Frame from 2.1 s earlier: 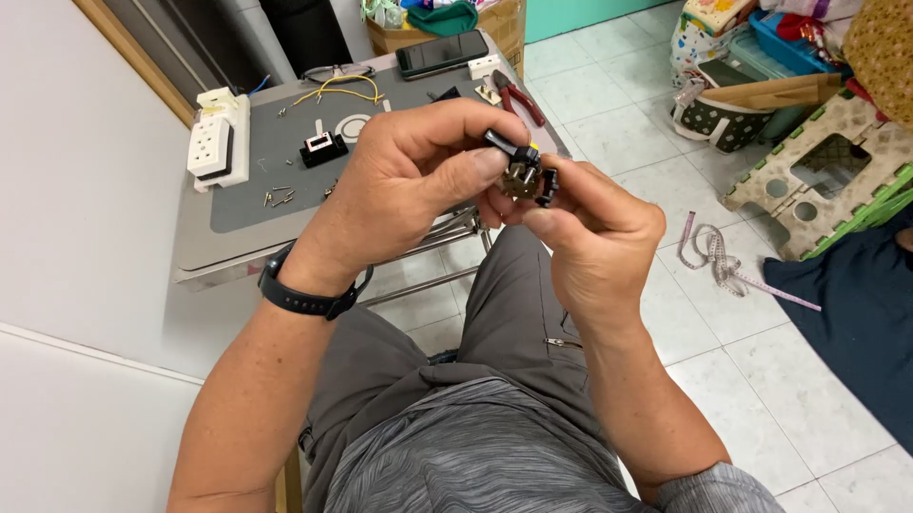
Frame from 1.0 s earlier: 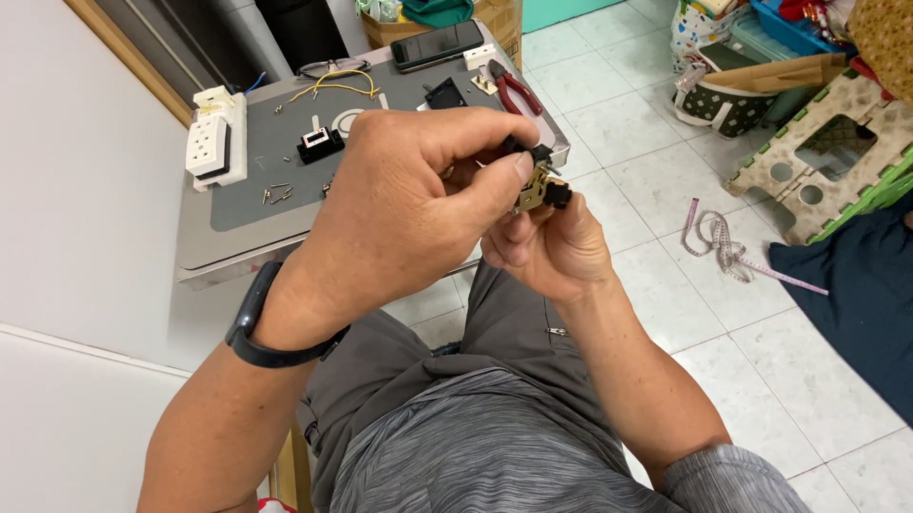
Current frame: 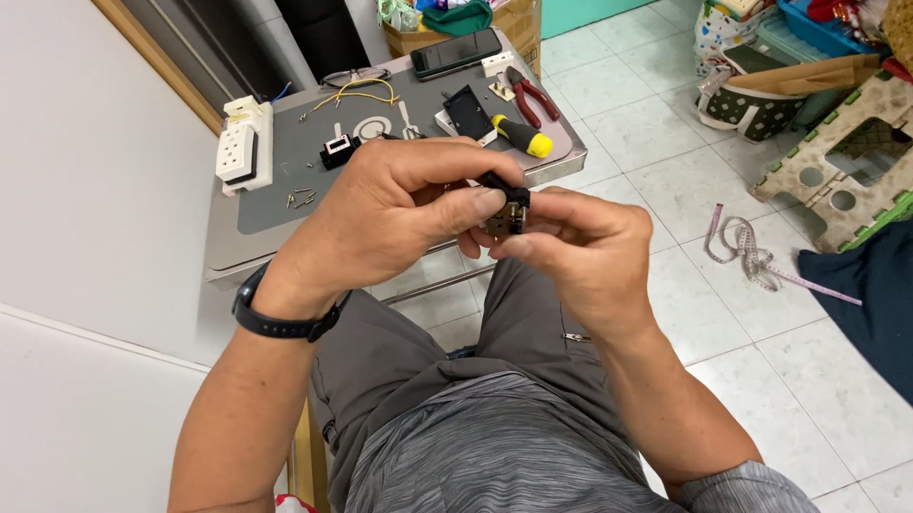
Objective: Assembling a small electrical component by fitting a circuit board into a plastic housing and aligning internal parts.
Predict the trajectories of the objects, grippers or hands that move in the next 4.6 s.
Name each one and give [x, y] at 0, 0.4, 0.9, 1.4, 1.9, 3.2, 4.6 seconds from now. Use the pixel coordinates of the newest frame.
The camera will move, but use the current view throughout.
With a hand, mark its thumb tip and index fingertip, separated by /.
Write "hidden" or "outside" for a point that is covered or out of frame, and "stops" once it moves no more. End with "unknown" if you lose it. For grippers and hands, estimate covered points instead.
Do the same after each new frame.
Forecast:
black switch lever with metal mechanism: [506, 202] [494, 206] [474, 203] [463, 200] [463, 196] [463, 208] [486, 214]
small black plastic insert: [518, 224] [508, 225] [491, 226] [479, 228] [479, 228] [486, 229] [507, 228]
left hand: [496, 198]/[525, 183] [484, 206]/[512, 189] [464, 201]/[491, 191] [451, 195]/[484, 189] [448, 187]/[480, 184] [448, 205]/[480, 196] [475, 211]/[501, 193]
right hand: [501, 246]/[509, 203] [492, 250]/[517, 205] [463, 233]/[501, 213] [454, 232]/[487, 218] [457, 229]/[490, 219] [455, 234]/[495, 208] [489, 245]/[509, 206]

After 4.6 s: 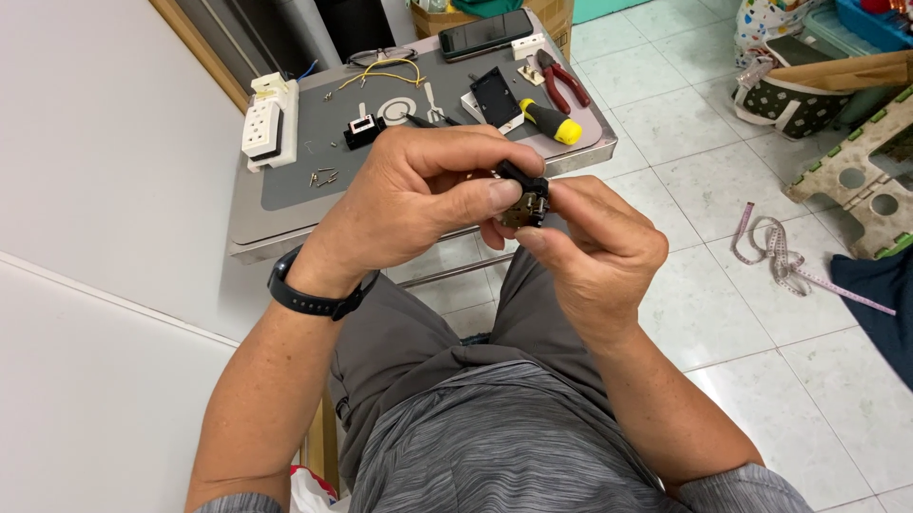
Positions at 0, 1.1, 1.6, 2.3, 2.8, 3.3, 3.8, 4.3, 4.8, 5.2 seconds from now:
black switch lever with metal mechanism: [524, 194] [481, 232] [463, 244] [455, 242] [451, 236] [440, 214] [444, 214] [436, 233] [443, 246] [442, 248]
small black plastic insert: [541, 211] [507, 238] [486, 246] [472, 247] [464, 259] [493, 245] [469, 232] [467, 241] [480, 248] [481, 243]
left hand: [513, 190]/[540, 173] [484, 251]/[489, 224] [466, 259]/[471, 235] [455, 253]/[463, 232] [452, 252]/[453, 261] [440, 230]/[451, 243] [446, 227]/[449, 212] [440, 245]/[444, 225] [447, 256]/[460, 248] [447, 258]/[458, 245]
right hand: [522, 228]/[544, 189] [486, 256]/[518, 224] [472, 259]/[496, 227] [458, 256]/[472, 225] [441, 275]/[463, 241] [465, 257]/[501, 250] [462, 233]/[465, 223] [458, 255]/[465, 249] [467, 270]/[501, 242] [472, 262]/[484, 224]

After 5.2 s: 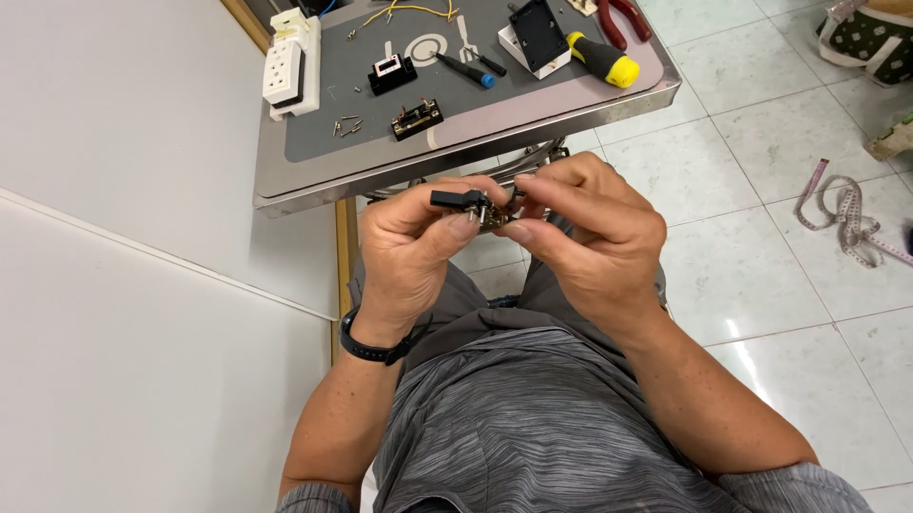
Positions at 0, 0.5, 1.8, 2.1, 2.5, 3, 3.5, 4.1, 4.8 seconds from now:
black switch lever with metal mechanism: [469, 205] [486, 211] [486, 209] [492, 213] [489, 215] [487, 221] [485, 244] [481, 231] [474, 227]
small black plastic insert: [515, 201] [515, 221] [521, 218] [522, 222] [516, 227] [516, 237] [516, 262] [508, 252] [492, 231]
left hand: [475, 217]/[488, 202] [495, 225]/[502, 205] [494, 225]/[496, 201] [496, 227]/[499, 211] [493, 228]/[501, 214] [495, 237]/[501, 219] [489, 256]/[509, 238] [484, 246]/[506, 236] [480, 237]/[485, 235]
right hand: [503, 222]/[520, 178] [513, 238]/[518, 191] [532, 243]/[528, 179] [526, 243]/[528, 190] [508, 244]/[518, 199] [502, 255]/[519, 208] [496, 278]/[526, 232] [489, 263]/[509, 216] [486, 248]/[488, 209]

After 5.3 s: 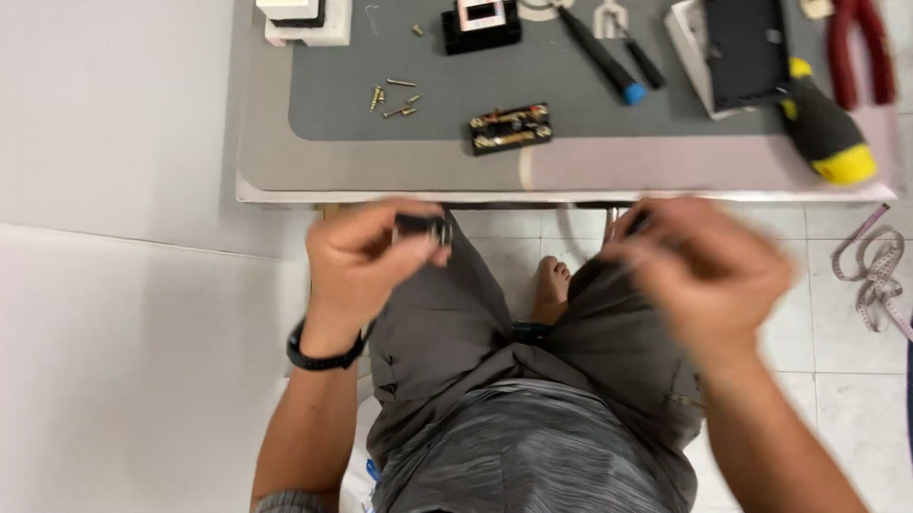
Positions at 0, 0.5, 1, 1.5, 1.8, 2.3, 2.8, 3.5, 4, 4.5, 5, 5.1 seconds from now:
black switch lever with metal mechanism: [425, 228] [453, 122] [445, 141] [461, 158] [463, 155] [465, 155] [462, 162] [454, 167] [448, 166] stops
small black plastic insert: [636, 224] [620, 85] [588, 87] [581, 94] [581, 94] [580, 93] [574, 97] [476, 155] [464, 158] stops
black breaker base with brass contacts: [511, 130] [511, 130] [511, 130] [511, 130] [511, 130] [511, 130] [511, 130] [475, 154] [457, 155] [446, 162] [437, 164] [435, 164]
left hand: [436, 238]/[436, 215] [454, 138]/[450, 103] [442, 145]/[445, 141] [460, 163]/[464, 155] [460, 157]/[466, 152] [459, 161]/[465, 154] [471, 177]/[477, 127] [445, 177]/[456, 150] [443, 174]/[454, 151] stops
right hand: [620, 230]/[631, 210] [610, 95]/[616, 69] [577, 103]/[584, 69] [574, 112]/[575, 78] [575, 115]/[571, 83] [572, 113]/[572, 78] [566, 113]/[565, 80] [486, 164]/[473, 140] [467, 168]/[457, 143] [472, 172]/[451, 145] stops

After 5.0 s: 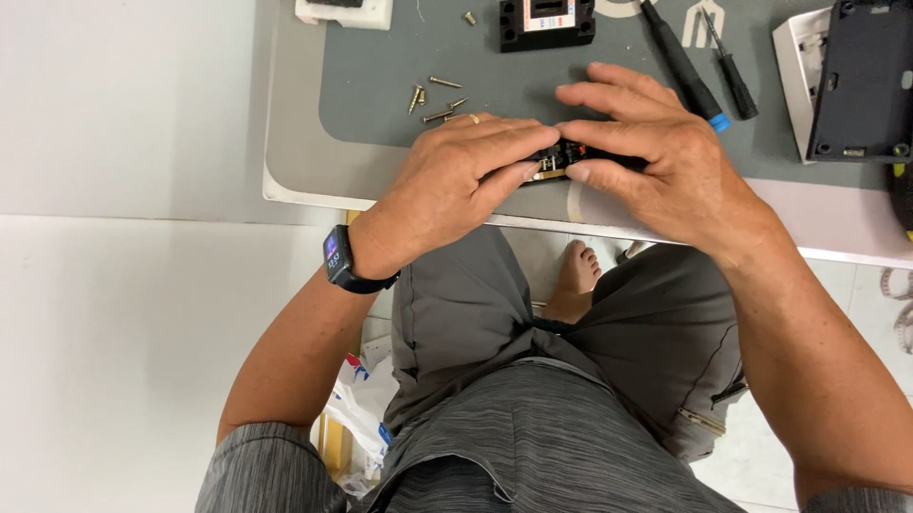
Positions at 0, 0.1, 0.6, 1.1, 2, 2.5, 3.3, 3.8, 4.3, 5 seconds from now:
black switch lever with metal mechanism: [545, 157] [547, 157] [542, 161] [541, 161] [542, 162] [555, 164] [558, 169] [560, 171] [556, 168] [567, 169]
left hand: [532, 166]/[554, 132] [532, 164]/[554, 133] [534, 162]/[555, 144] [527, 166]/[550, 142] [537, 163]/[561, 142] [538, 167]/[563, 149] [552, 165]/[567, 156] [573, 174]/[570, 168] [556, 175]/[568, 160] [567, 172]/[572, 163]
right hand: [570, 172]/[556, 131] [572, 170]/[557, 132] [561, 172]/[555, 131] [567, 175]/[557, 137] [557, 178]/[548, 140] [565, 179]/[545, 140] [570, 177]/[567, 143] [573, 169]/[568, 163] [571, 172]/[570, 150] [582, 165]/[575, 163]

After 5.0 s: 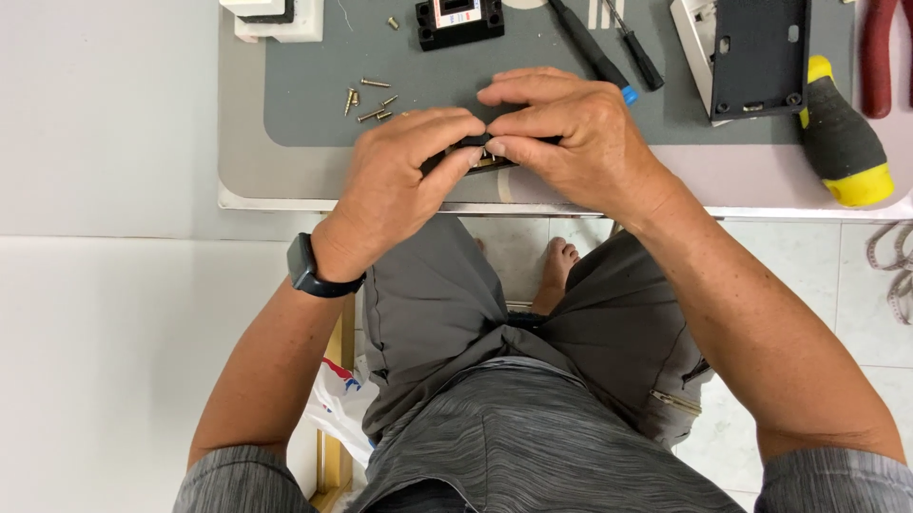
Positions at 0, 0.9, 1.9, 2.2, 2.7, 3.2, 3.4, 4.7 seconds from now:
black switch lever with metal mechanism: [476, 143] [484, 149] [487, 151] [499, 147] stops
black breaker base with brass contacts: [486, 155] [497, 156] [501, 159] [515, 156] stops
small black screwdriver: [636, 51] [636, 51] [625, 139] [621, 170] [573, 161] [549, 160] [551, 161] [548, 154]
left hand: [477, 146]/[481, 136] [484, 148]/[487, 144] [482, 146]/[473, 163] [498, 147]/[496, 150] [501, 149]/[504, 147] stops
right hand: [492, 138]/[486, 137] [594, 90]/[627, 99] [663, 60]/[631, 49] [607, 164]/[603, 150] [593, 154]/[577, 154] [571, 157]/[551, 150] [567, 158]/[556, 151] [566, 149]/[542, 142]

